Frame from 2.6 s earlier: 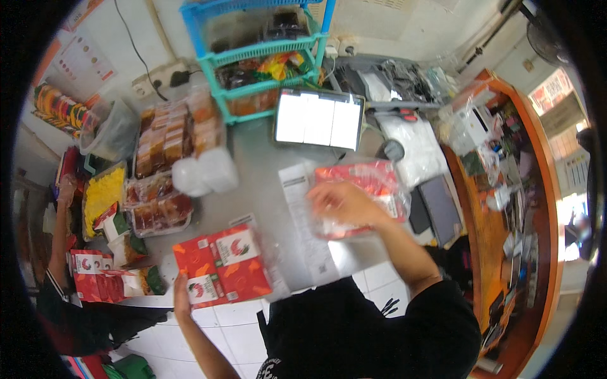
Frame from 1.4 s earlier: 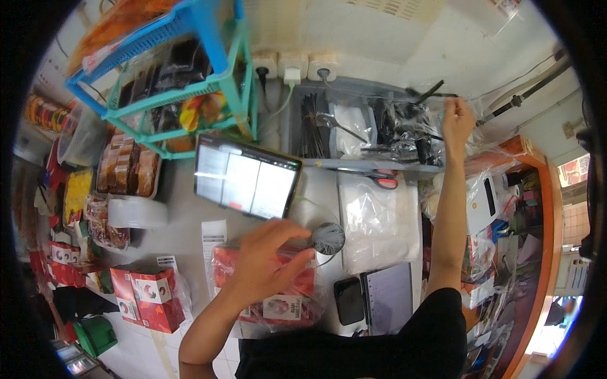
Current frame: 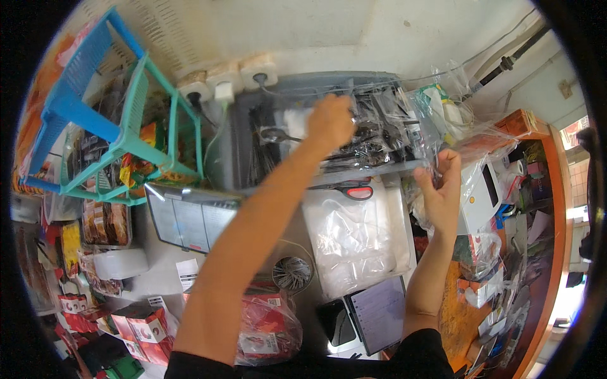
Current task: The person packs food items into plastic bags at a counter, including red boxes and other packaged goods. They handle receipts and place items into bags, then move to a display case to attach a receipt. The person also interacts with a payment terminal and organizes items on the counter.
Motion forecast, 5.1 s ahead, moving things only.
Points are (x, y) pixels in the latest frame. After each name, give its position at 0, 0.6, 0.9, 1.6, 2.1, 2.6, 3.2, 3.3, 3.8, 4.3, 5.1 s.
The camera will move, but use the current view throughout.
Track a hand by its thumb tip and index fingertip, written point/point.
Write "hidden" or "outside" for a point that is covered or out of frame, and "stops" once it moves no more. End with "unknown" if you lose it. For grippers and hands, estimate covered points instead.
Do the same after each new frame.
clear plastic glove: (298, 125) (298, 125) (302, 126) (292, 98) (203, 185) (179, 244) (231, 264) (222, 273) (172, 365) outside (172, 323)
clear plastic glove: hidden hidden hidden (309, 144) (302, 134) (307, 114) (219, 166) (252, 184) (295, 93) hidden hidden
wrapped black plastic cutlery: (434, 156) (399, 155) (360, 113) (372, 96) (307, 127) (345, 72) (281, 154) (317, 108) hidden hidden hidden
left hand: (347, 119)/(344, 112) (353, 108)/(346, 112) (322, 137)/(312, 135) (273, 59)/(276, 64) (166, 129)/(170, 133) (172, 182)/(172, 178) (249, 216)/(226, 174) (202, 238)/(195, 221) (145, 368)/(132, 357) outside (130, 316)/(125, 307)
right hand: (418, 166)/(437, 158) (381, 165)/(395, 148) (357, 132)/(361, 117) (350, 109)/(357, 106) (312, 121)/(316, 124) (331, 79)/(332, 85) (264, 159)/(267, 160) (271, 146)/(274, 138) (317, 106)/(323, 96) (231, 377)/(187, 337) (182, 316)/(182, 302)

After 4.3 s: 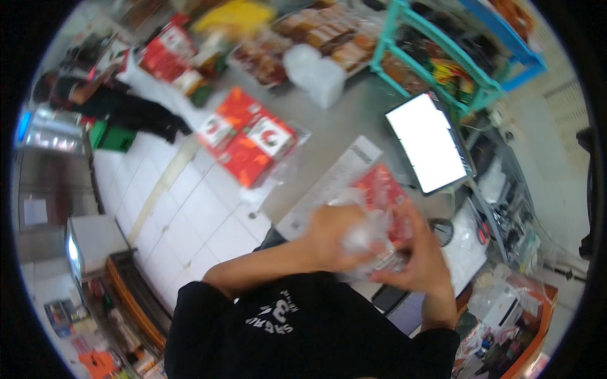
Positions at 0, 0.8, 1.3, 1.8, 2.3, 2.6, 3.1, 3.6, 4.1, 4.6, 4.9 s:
clear plastic carrier bag: (273, 171) (288, 165) (292, 170) (293, 138) (273, 120) (269, 106) (257, 105) (249, 119) (249, 148) (246, 154) (246, 155)
clear plastic glove: (365, 235) (306, 161) (307, 151) (308, 142) (317, 134) (307, 135) (291, 142) (286, 162) (291, 210) (285, 215) (283, 212)
left hand: (373, 257)/(367, 227) (232, 110)/(237, 99) (244, 117)/(253, 109) (245, 114)/(253, 108) (248, 111)/(257, 110) (237, 103)/(243, 98) (235, 107)/(230, 105) (222, 110)/(227, 100) (209, 157)/(210, 153) (210, 158)/(212, 149) (192, 160)/(192, 155)
right hand: (394, 257)/(415, 199) (311, 166)/(326, 159) (310, 162)/(315, 149) (313, 162)/(316, 146) (314, 151)/(322, 141) (307, 147)/(316, 138) (297, 153)/(308, 143) (294, 169)/(305, 161) (297, 195)/(302, 195) (280, 211)/(292, 214) (276, 210)/(286, 211)

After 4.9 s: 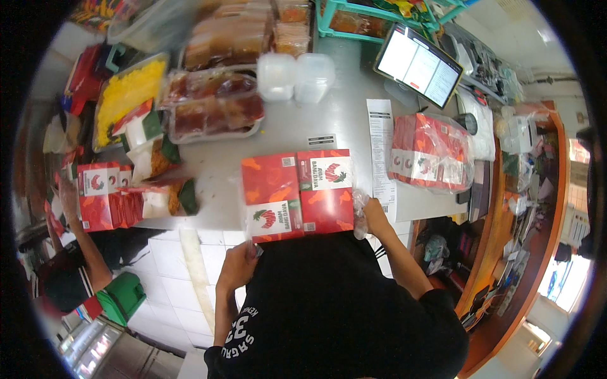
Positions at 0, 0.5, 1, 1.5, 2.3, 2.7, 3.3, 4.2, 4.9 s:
red food boxes: (298, 194) (292, 189) (287, 182) (283, 182) (283, 179) (286, 180) (292, 185) stops
clear plastic carrier bag: (300, 204) (290, 192) (298, 187) (285, 183) (289, 180) (297, 184) (295, 194) (289, 197) (281, 197)
clear plastic glove: (360, 210) (348, 199) (355, 221) (343, 213) (337, 200) (362, 217) (368, 214) (345, 208) (286, 229)
left hand: (257, 256)/(251, 253) (321, 238)/(330, 217) (323, 216)/(343, 198) (336, 212)/(344, 204) (335, 209)/(341, 205) (328, 217)/(338, 200) (250, 243)/(248, 245) (251, 230)/(254, 240) (257, 248)/(254, 246)
right hand: (351, 214)/(355, 207) (346, 202)/(350, 194) (344, 222)/(347, 212) (340, 208)/(346, 199) (342, 208)/(346, 203) (348, 215)/(347, 204) (351, 203)/(357, 196) (337, 214)/(350, 198) (290, 224)/(276, 212)

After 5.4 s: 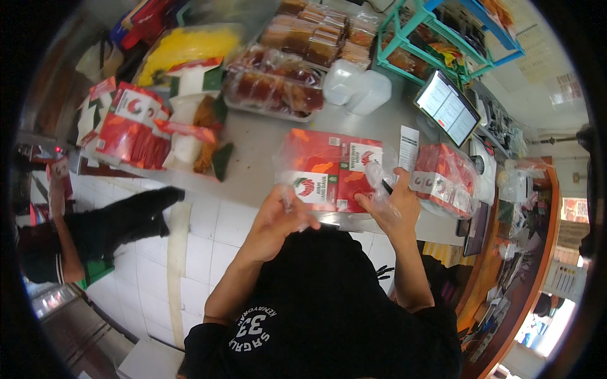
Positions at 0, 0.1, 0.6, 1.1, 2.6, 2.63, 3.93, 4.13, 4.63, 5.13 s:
red food boxes: (334, 172) (334, 172) (336, 172) (343, 164) (338, 163) (338, 163) (333, 161) (346, 161) (327, 158) (327, 158)
clear plastic carrier bag: (330, 178) (330, 177) (328, 174) (333, 166) (338, 152) (338, 152) (324, 165) (335, 164) (341, 156) (341, 156)
printed paper receipt: hidden hidden hidden (359, 214) (359, 214) (359, 214) (359, 214) (359, 214) (352, 220) (378, 227)
clear plastic glove: (381, 189) (375, 190) (406, 190) (428, 175) (366, 112) (354, 115) hidden hidden hidden hidden
left hand: (302, 216)/(297, 205) (302, 215)/(299, 203) (287, 139)/(305, 139) (298, 119)/(303, 121) (314, 136)/(312, 105) (313, 134)/(310, 103) (304, 157)/(285, 110) (301, 158)/(291, 109) (307, 232)/(305, 231) (364, 257)/(365, 243)
right hand: (366, 196)/(382, 182) (375, 193)/(389, 187) (392, 180)/(399, 181) (408, 169)/(413, 164) (371, 134)/(362, 121) (371, 137)/(361, 124) (384, 152)/(396, 133) (434, 150)/(438, 138) (351, 211)/(365, 208) (377, 229)/(373, 233)

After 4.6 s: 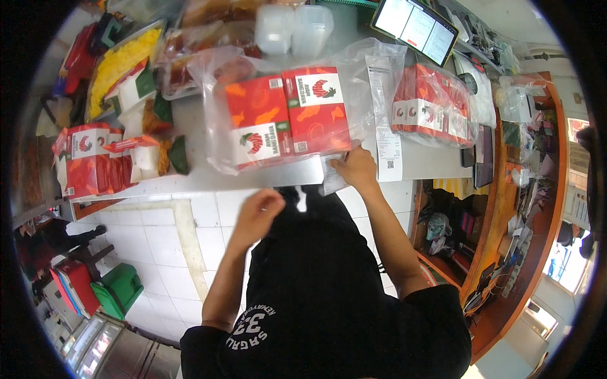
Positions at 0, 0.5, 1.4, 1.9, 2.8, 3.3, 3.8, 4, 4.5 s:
printed paper receipt: (334, 174) (362, 176) (426, 228) (427, 233) (405, 225) (417, 195) (367, 144) (368, 129) (372, 96)
left hand: (281, 202)/(279, 201) (358, 213)/(356, 196) (400, 262)/(405, 252) (397, 266)/(393, 262) (369, 263)/(364, 272) (342, 245)/(352, 229) (342, 142)/(317, 86) (342, 120)/(300, 65) (357, 146)/(350, 107)
right hand: (333, 164)/(348, 156) (364, 178)/(362, 183) (425, 178)/(415, 169) (429, 182)/(421, 174) (414, 147)/(404, 136) (438, 138)/(428, 122) (377, 148)/(389, 115) (372, 126)/(365, 122) (378, 105)/(371, 105)

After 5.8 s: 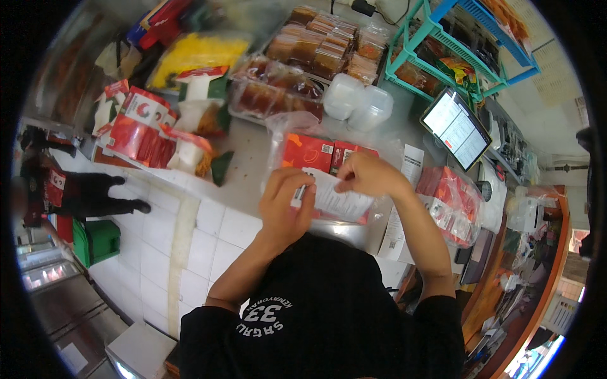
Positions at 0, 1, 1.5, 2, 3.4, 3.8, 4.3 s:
clear plastic carrier bag: (313, 156) (329, 171) (330, 171) (341, 176) (342, 178) (352, 167) (355, 163)
printed paper receipt: (334, 195) (337, 180) (333, 176) (322, 174) (331, 172) stops
orange sauce packet: hidden hidden hidden hidden (523, 62) (512, 29) (534, 31)
left hand: (311, 189)/(312, 180) (337, 191)/(326, 161) (337, 191)/(323, 161) (344, 212)/(344, 182) (271, 172)/(266, 165) (283, 179)/(275, 171) (286, 174)/(280, 172)
right hand: (339, 186)/(342, 183) (339, 212)/(356, 176) (359, 185)/(374, 162) (420, 214)/(415, 174) (538, 49)/(536, 54) (512, 35)/(514, 38) unknown

